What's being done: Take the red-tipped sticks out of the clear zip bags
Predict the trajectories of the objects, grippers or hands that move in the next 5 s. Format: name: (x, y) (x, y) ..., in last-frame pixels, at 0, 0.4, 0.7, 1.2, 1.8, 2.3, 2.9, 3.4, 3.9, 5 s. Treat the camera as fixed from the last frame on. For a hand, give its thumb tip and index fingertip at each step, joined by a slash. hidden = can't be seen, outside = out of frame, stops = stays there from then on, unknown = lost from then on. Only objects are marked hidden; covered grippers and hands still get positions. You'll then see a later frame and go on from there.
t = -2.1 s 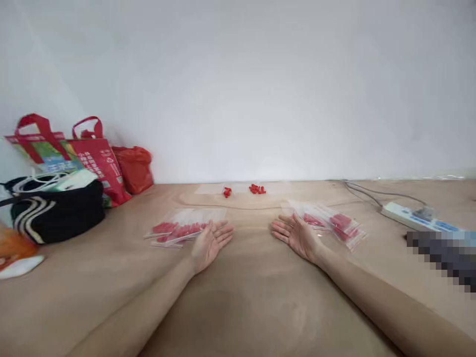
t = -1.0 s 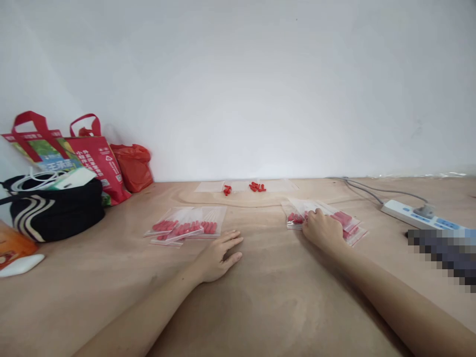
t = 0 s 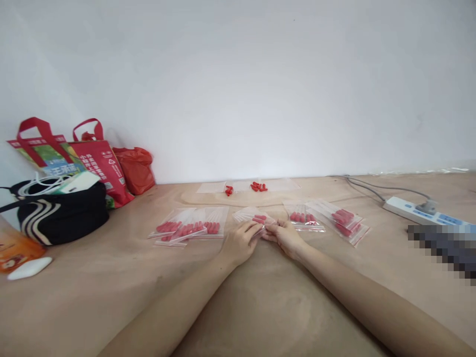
clear zip bag: (253, 219) (251, 220) (252, 222) (252, 222) (254, 223) (254, 222) (256, 222) (256, 222) (258, 223) (257, 234)
left hand: (258, 236)/(264, 227) (254, 235)/(259, 236) (255, 234)/(258, 237) (252, 236)/(255, 242) (253, 236)/(254, 243) (253, 237)/(253, 242) (256, 237)/(257, 240) (255, 235)/(258, 234) (254, 233)/(260, 239) (260, 265)/(258, 219)
right hand: (264, 225)/(267, 225) (261, 235)/(259, 234) (261, 235)/(261, 238) (259, 237)/(260, 242) (257, 238)/(262, 243) (256, 239)/(257, 244) (260, 235)/(261, 241) (260, 234)/(259, 238) (260, 231)/(262, 239) (272, 237)/(266, 242)

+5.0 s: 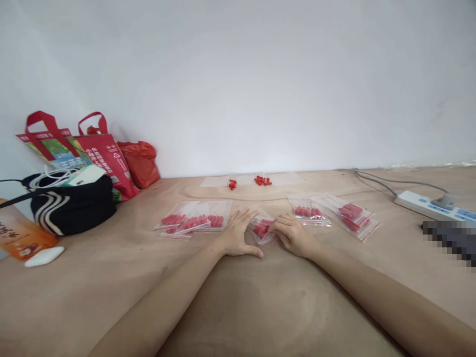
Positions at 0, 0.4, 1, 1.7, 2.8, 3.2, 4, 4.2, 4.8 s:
bunch of red-tipped sticks: hidden hidden hidden hidden hidden hidden (283, 223) (283, 221) (306, 196)
left hand: (263, 257)/(261, 212) (262, 245)/(263, 225) (260, 242)/(262, 225) (259, 237)/(259, 223) (259, 240)/(259, 222) (253, 240)/(255, 224) stops
right hand: (275, 230)/(270, 235) (279, 227)/(279, 231) (277, 235)/(273, 231) (273, 241)/(264, 225) (269, 240)/(263, 231) (272, 237)/(264, 222) (273, 232)/(270, 230) (278, 228)/(274, 223) (304, 199)/(301, 197)

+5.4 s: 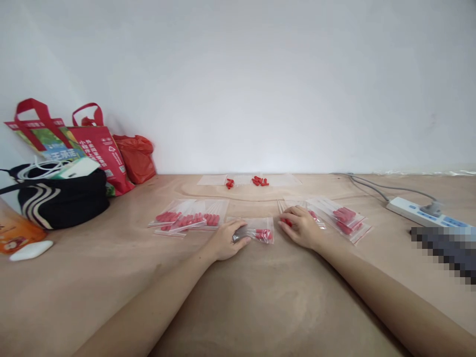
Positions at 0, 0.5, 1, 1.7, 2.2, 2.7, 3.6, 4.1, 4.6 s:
clear zip bag: (255, 231) (256, 229) (255, 231) (254, 225) (253, 221) (255, 225) (246, 225) (185, 210) (183, 214)
bunch of red-tipped sticks: (262, 235) (262, 235) (261, 234) (273, 226) (300, 202) (287, 215) (288, 219) stops
left hand: (249, 239)/(249, 224) (251, 237)/(254, 224) (250, 236)/(253, 221) (251, 238)/(252, 219) (251, 240)/(251, 218) (256, 248)/(258, 230) (240, 218)/(237, 219) (177, 209)/(169, 201) (248, 234)/(248, 225)
right hand: (280, 223)/(277, 220) (271, 235)/(262, 233) (264, 242)/(261, 234) (269, 232)/(263, 223) (300, 206)/(295, 203) (290, 218)/(282, 213) (284, 224)/(282, 218) (290, 216)/(292, 212) (303, 217)/(317, 212)

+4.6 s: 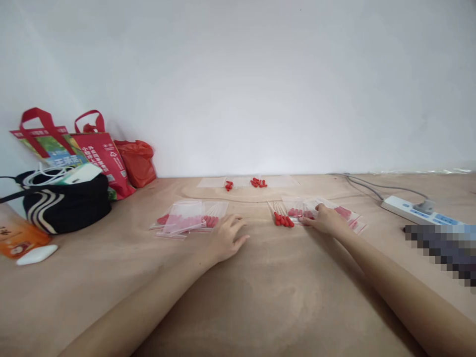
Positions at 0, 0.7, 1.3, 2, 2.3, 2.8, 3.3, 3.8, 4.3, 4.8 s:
clear zip bag: (301, 210) (298, 209) (267, 200) (249, 219) stops
left hand: (247, 235)/(248, 226) (253, 235)/(255, 230) (250, 230)/(244, 206) (241, 228)/(252, 230) (249, 230)/(252, 226) (247, 230)/(251, 236) (248, 232)/(249, 236) (249, 233)/(248, 237) (252, 232)/(256, 234) (254, 232)/(253, 233)
right hand: (301, 217)/(315, 212) (302, 218)/(303, 219) (276, 210)/(276, 210) (266, 236)/(266, 223) (266, 229)/(265, 232) (260, 236)/(260, 235) (261, 231)/(260, 233) (263, 234)/(262, 237) stops

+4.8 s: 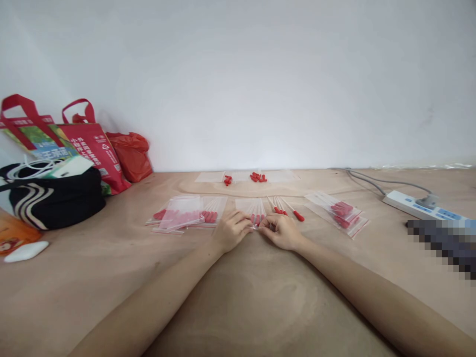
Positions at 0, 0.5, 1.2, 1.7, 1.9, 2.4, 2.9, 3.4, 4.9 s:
clear zip bag: (251, 213) (251, 212) (250, 211) (249, 211) (251, 215) (262, 237) (259, 237) stops
left hand: (253, 227)/(252, 228) (252, 226)/(251, 230) (252, 229)/(255, 232) (254, 230)/(256, 233) (259, 239)/(258, 242) (256, 252)/(262, 225) (253, 252)/(254, 228) (253, 251)/(245, 234) (249, 245)/(246, 235)
right hand: (261, 228)/(264, 232) (260, 227)/(261, 229) (257, 228)/(256, 230) (258, 223)/(259, 227) (264, 216)/(263, 219) (276, 240)/(277, 242) (275, 257)/(281, 246) (271, 248)/(268, 243) (280, 243)/(279, 234)

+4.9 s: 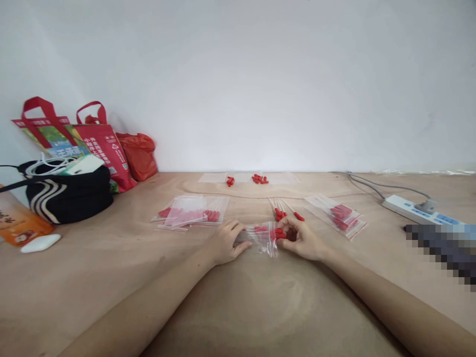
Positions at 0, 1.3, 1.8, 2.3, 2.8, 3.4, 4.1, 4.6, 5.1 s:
bunch of red-tipped sticks: (279, 234) (284, 239) (295, 244) (321, 216) (293, 212) stops
bunch of red-tipped sticks: hidden (260, 229) (260, 229) (260, 229) (260, 229) (260, 229) (263, 235) (279, 241) (297, 238)
left hand: (250, 243)/(247, 234) (248, 244)/(256, 231) (248, 244)/(256, 231) (248, 244)/(256, 230) (248, 244)/(255, 231) (249, 244)/(256, 230) (249, 250)/(255, 227) (248, 251)/(262, 238) (258, 277)/(271, 257)
right hand: (280, 242)/(279, 234) (287, 252)/(283, 241) (299, 251)/(293, 247) (319, 221)/(318, 218) (289, 212)/(288, 211) (275, 236)/(275, 240) (263, 243)/(270, 237) (277, 246)/(283, 243) (296, 247)/(300, 242)

